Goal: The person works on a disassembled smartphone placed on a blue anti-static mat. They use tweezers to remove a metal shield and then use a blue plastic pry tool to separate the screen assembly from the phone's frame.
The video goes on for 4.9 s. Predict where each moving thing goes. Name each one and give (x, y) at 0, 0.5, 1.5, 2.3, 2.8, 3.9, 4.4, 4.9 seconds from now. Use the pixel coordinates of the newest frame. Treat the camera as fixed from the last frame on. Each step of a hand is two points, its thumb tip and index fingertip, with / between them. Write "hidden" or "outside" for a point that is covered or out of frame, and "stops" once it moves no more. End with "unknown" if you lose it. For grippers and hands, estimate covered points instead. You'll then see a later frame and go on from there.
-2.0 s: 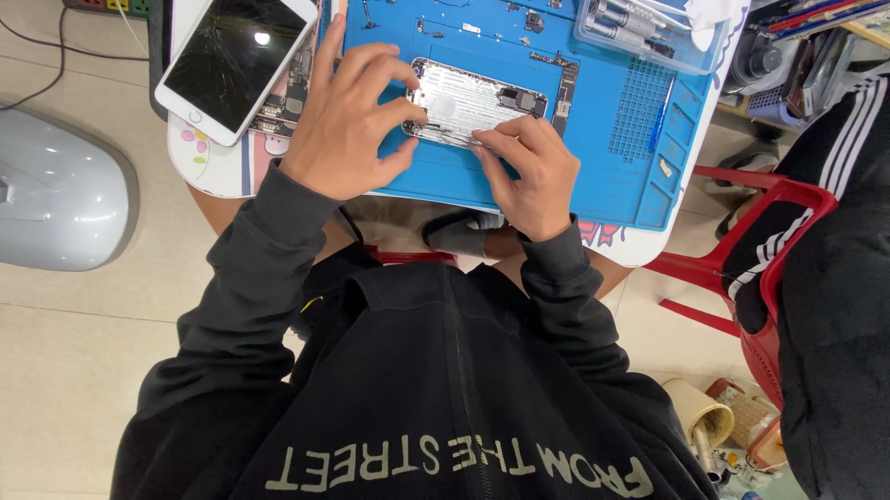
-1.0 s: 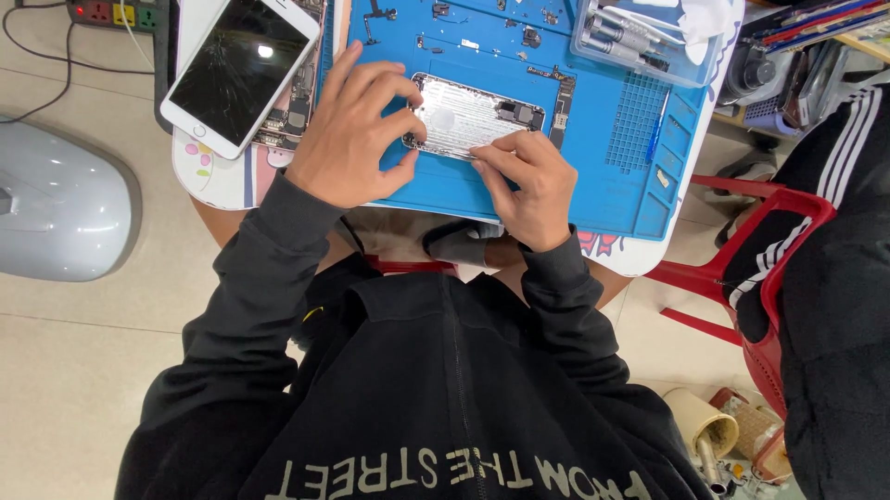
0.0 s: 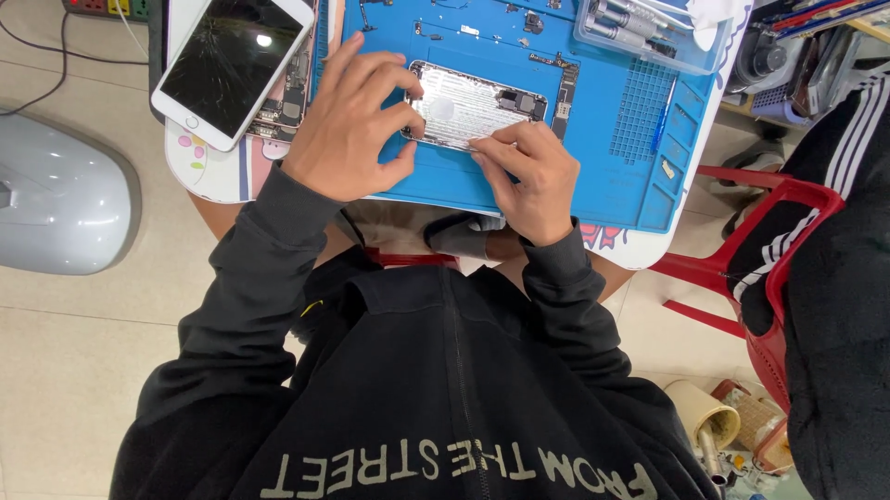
curved metal tweezers: (480, 149) (479, 148) (479, 145) (477, 147) (479, 148) (494, 160) (470, 162) (455, 148)
right hand: (477, 147)/(472, 143) (476, 143)/(472, 141) (476, 141)/(472, 138) (475, 143)/(469, 140) (477, 142)/(472, 140) (472, 153)/(474, 142) (473, 151)/(450, 140) (462, 147)/(450, 137)

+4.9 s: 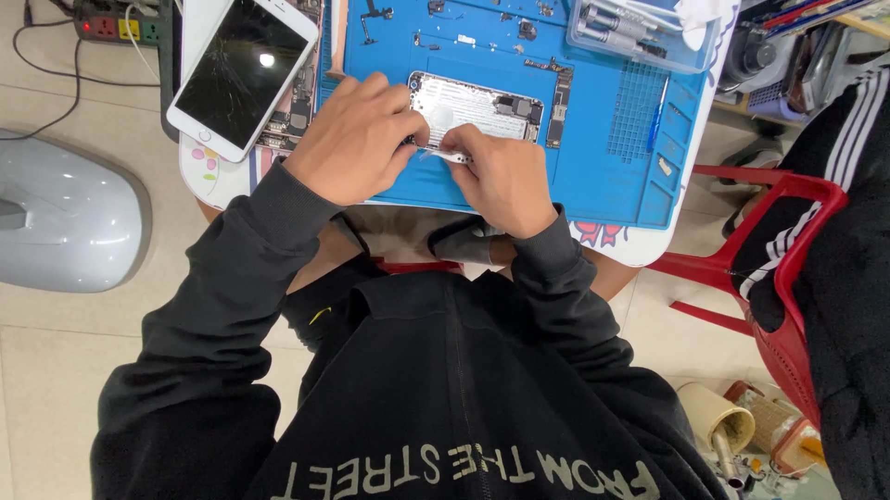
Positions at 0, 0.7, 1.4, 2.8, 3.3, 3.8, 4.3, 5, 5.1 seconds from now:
curved metal tweezers: (456, 157) (535, 229) hidden (608, 316) (606, 276) (658, 201) (630, 201) (630, 192) (630, 192)
left hand: (413, 144)/(415, 138) (450, 227)/(432, 223) (519, 298)/(513, 309) (517, 241)/(521, 255) (543, 259)/(536, 258) (544, 304)/(541, 256) (526, 318)/(523, 325) (431, 154)/(456, 90) (431, 150)/(453, 91)
right hand: (463, 156)/(451, 147) (518, 219)/(534, 200) (641, 347)/(611, 344) (631, 327)/(620, 313) (612, 285)/(611, 269) (655, 190)/(660, 184) (633, 175)/(628, 168) (512, 121)/(520, 91) (513, 108)/(522, 96)

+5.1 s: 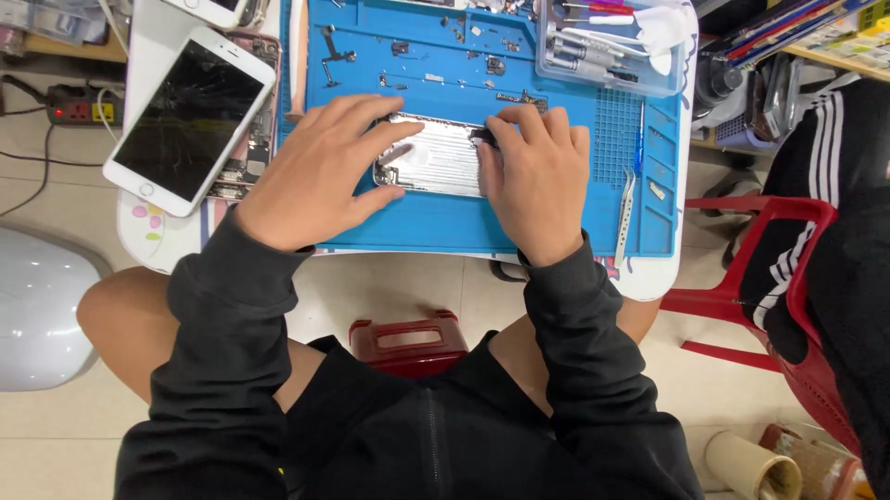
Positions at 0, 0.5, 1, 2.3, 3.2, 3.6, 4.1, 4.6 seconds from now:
left hand: (399, 191)/(416, 125) (400, 190)/(417, 99) (404, 193)/(420, 113) (411, 158)/(419, 131) (399, 166)/(402, 96) (401, 159)/(424, 111) (403, 163)/(423, 123) (400, 159)/(418, 123)
right hand: (483, 140)/(491, 126) (479, 140)/(489, 127) (479, 145)/(490, 132) (456, 180)/(476, 161) (438, 177)/(425, 173) (453, 177)/(428, 173) (464, 179)/(428, 174) (551, 201)/(538, 193)

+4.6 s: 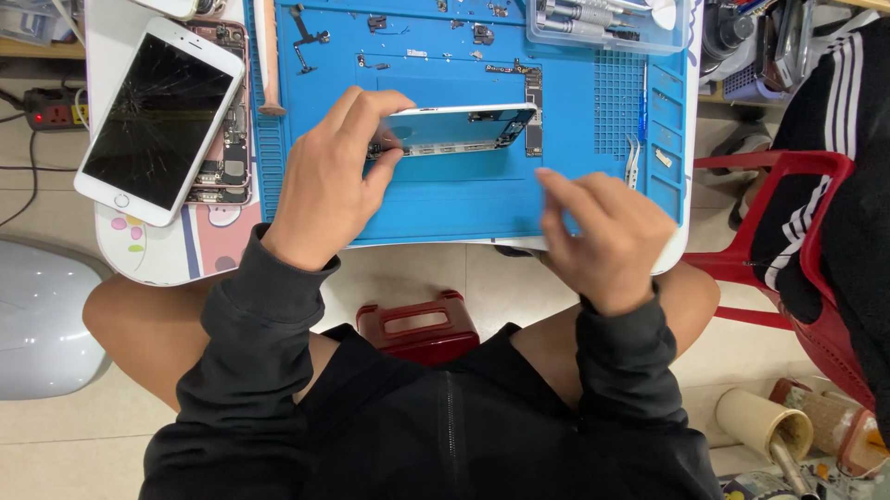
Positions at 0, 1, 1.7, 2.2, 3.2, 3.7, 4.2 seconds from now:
curved metal tweezers: (631, 169) (668, 209) (648, 222) (671, 129) (654, 131) stops
right hand: (553, 182)/(539, 175) (653, 207)/(677, 206) (644, 210)/(629, 206) (643, 103)/(643, 114) (627, 112)/(616, 130) (624, 114)/(618, 123) (622, 115)/(620, 123)

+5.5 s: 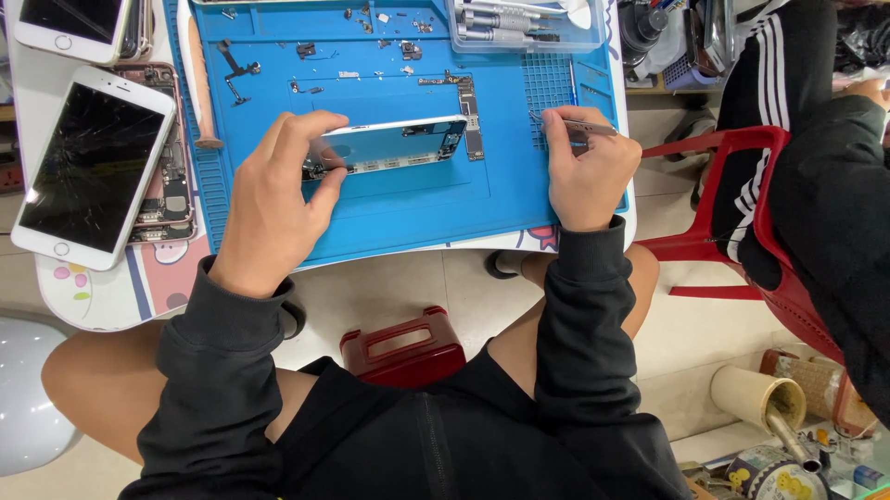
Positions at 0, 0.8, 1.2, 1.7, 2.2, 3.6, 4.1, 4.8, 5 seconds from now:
curved metal tweezers: (577, 125) (563, 131) (544, 142) (566, 133) (560, 132) (567, 133) stops
right hand: (549, 111)/(548, 119) (546, 120)/(541, 110) (527, 127)/(512, 125) (549, 126)/(538, 112) (542, 125)/(538, 121) (548, 127)/(541, 126) (549, 128)/(541, 132) stops

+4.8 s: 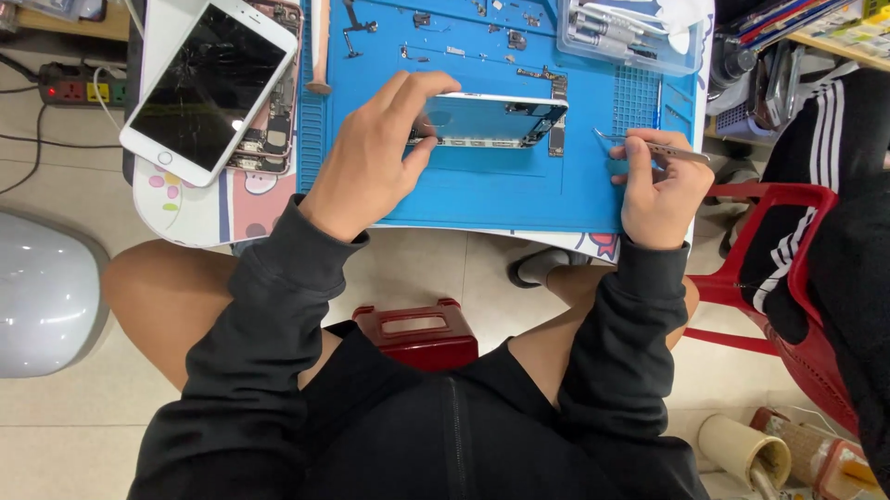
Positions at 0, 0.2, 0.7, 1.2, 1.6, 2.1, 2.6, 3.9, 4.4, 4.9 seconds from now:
curved metal tweezers: (655, 147) (655, 148) (656, 149) (657, 149) (658, 148) (677, 166) (512, 169) (485, 179) stops
left hand: (437, 136)/(457, 89) (434, 137)/(456, 90) (428, 132)/(451, 70) (433, 118)/(459, 114) (435, 131)/(426, 135) (436, 128)/(428, 136) (433, 124)/(421, 139) (438, 115)/(430, 141) (442, 118)/(428, 138) (437, 130)/(436, 136)
right hand: (635, 135)/(621, 143) (635, 137)/(621, 144) (639, 139)/(623, 145) (638, 138)/(624, 146) (642, 136)/(627, 143) (659, 149)/(653, 146) (489, 158)/(489, 150) (467, 164)/(470, 161) stops

